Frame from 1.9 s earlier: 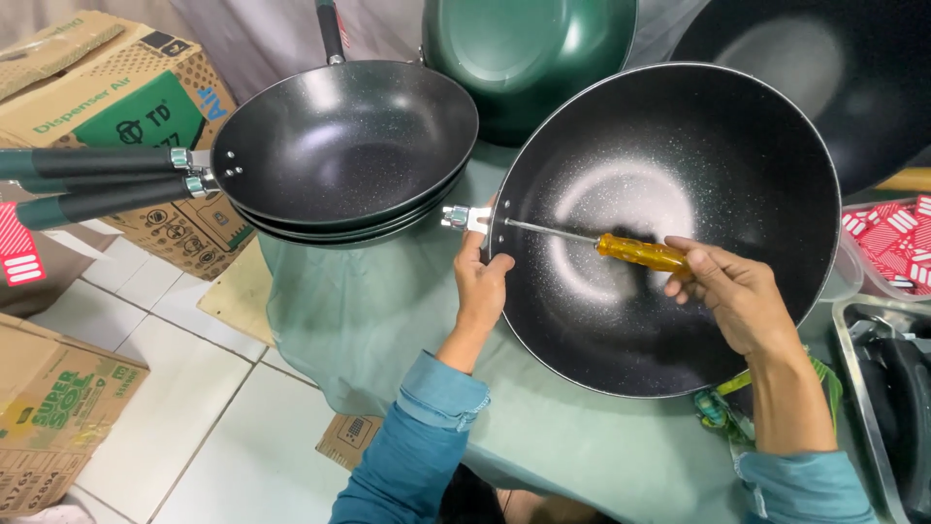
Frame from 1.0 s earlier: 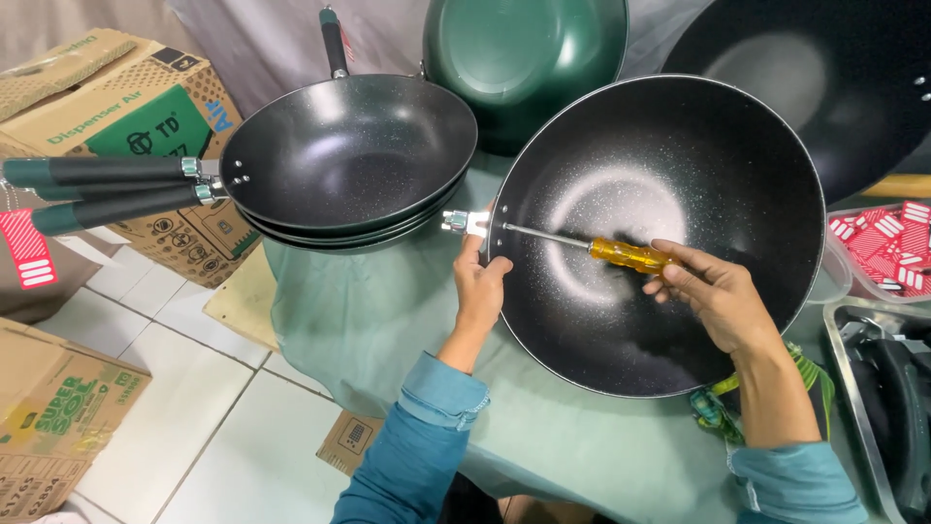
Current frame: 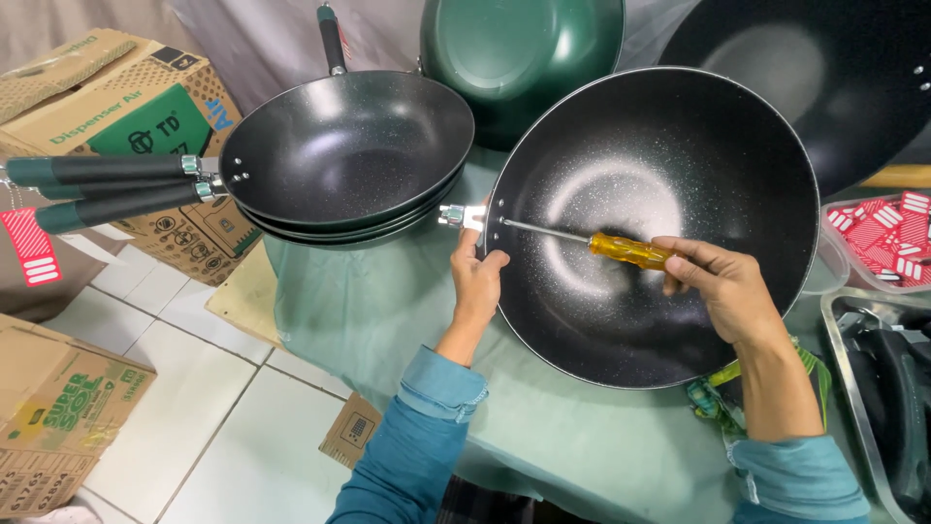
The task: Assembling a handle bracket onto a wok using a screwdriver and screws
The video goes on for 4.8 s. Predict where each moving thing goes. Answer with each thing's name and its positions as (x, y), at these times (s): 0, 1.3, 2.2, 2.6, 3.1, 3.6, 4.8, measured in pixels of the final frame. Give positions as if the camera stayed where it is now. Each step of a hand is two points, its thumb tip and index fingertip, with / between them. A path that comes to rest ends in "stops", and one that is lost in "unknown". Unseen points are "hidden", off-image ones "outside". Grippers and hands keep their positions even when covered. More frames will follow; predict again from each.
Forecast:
left hand: (503, 258)/(492, 199) (501, 258)/(490, 199) (501, 258)/(492, 199) (500, 259)/(489, 201) (500, 257)/(499, 217) (500, 259)/(492, 203) (498, 258)/(487, 199)
right hand: (668, 264)/(655, 243) (676, 261)/(671, 227) (676, 267)/(666, 240) (680, 264)/(670, 240) (676, 253)/(661, 241) (675, 251)/(663, 246) (676, 261)/(668, 238)

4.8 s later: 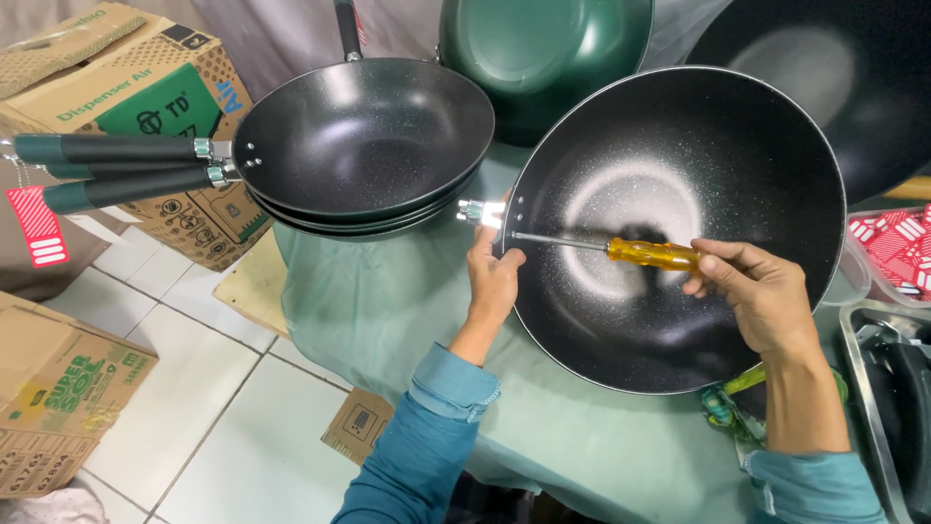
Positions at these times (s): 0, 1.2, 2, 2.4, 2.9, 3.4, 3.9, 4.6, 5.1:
left hand: (517, 258)/(509, 197) (516, 259)/(509, 195) (515, 257)/(507, 195) (518, 257)/(512, 199) (514, 257)/(508, 194) (514, 258)/(505, 194) (513, 257)/(504, 192) (512, 254)/(513, 216) (510, 252)/(508, 213)
right hand: (702, 268)/(693, 244) (701, 262)/(691, 243) (704, 258)/(692, 245) (703, 266)/(698, 246) (691, 276)/(690, 245) (686, 267)/(686, 241) (694, 250)/(672, 241) (692, 250)/(675, 239) (685, 262)/(681, 224)

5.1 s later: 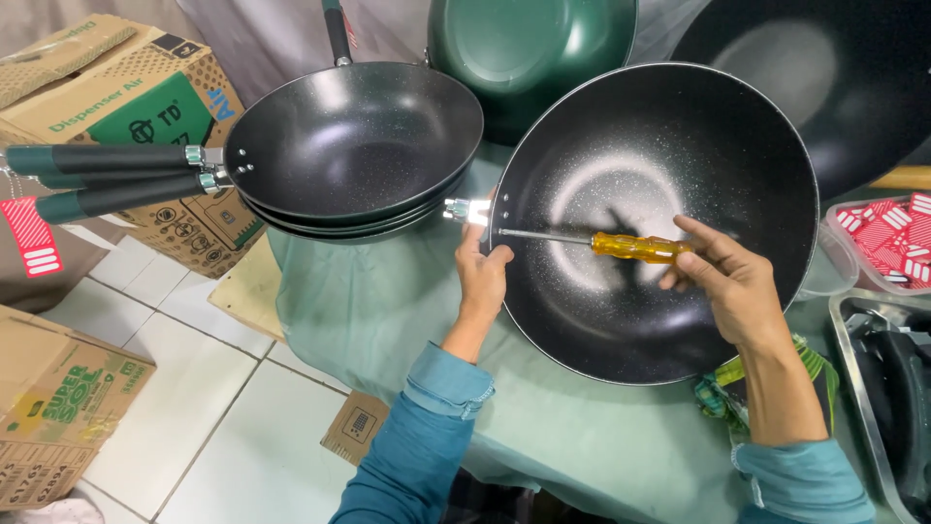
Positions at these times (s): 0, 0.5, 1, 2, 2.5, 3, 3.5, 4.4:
left hand: (508, 253)/(504, 214) (507, 256)/(497, 193) stops
right hand: (680, 258)/(676, 221) (688, 245)/(666, 234) (687, 248)/(672, 236) (694, 255)/(681, 239) (692, 254)/(679, 240) (689, 258)/(677, 237) (693, 257)/(685, 237) (685, 277)/(687, 236)

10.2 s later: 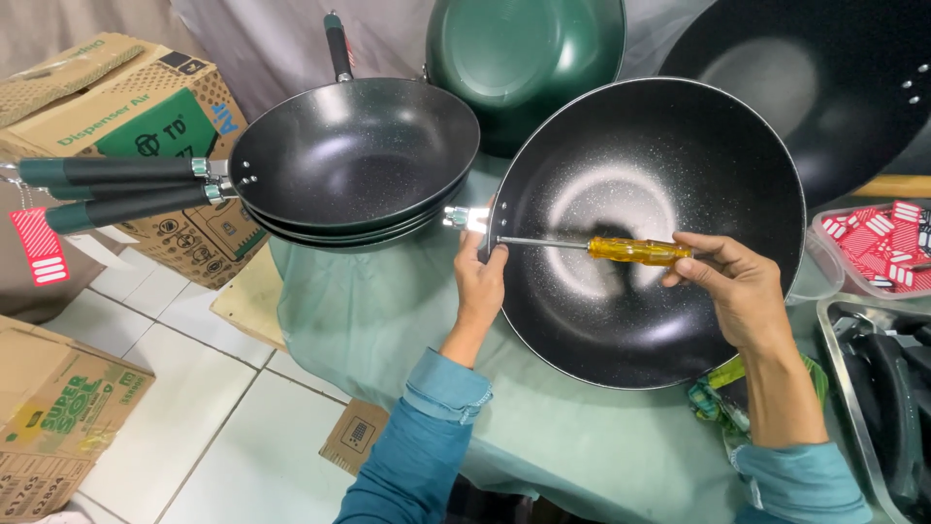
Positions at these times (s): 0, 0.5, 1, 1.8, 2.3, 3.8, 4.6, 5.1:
left hand: (501, 246)/(493, 200) (501, 245)/(492, 201) (502, 243)/(496, 205) (502, 242)/(497, 204) (502, 243)/(505, 227) (501, 245)/(491, 199) stops

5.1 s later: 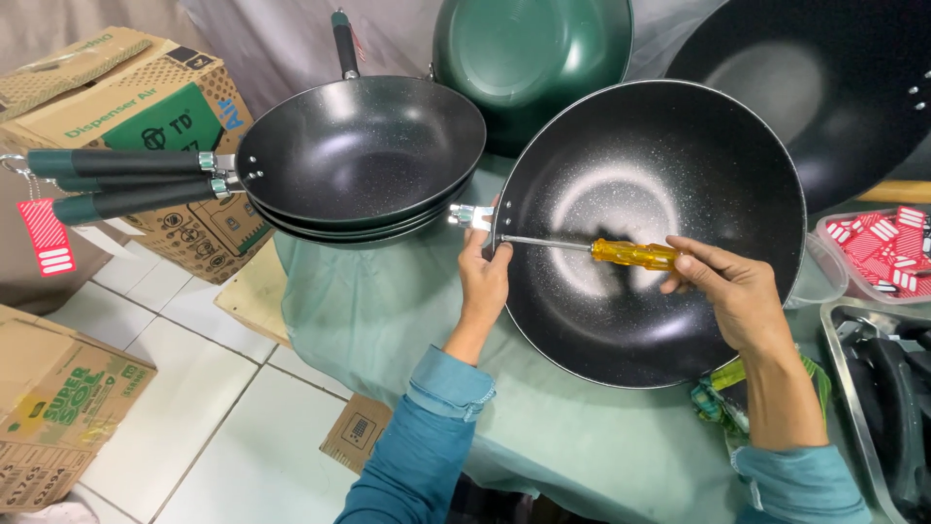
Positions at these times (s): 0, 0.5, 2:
black speckled wok with metal bracket: (650, 233) (651, 236) (633, 261)
left hand: (505, 245)/(497, 199) (506, 245)/(501, 201) (514, 257)/(495, 229)
right hand: (678, 261)/(668, 238) (672, 269)/(671, 233) (658, 266)/(651, 246)

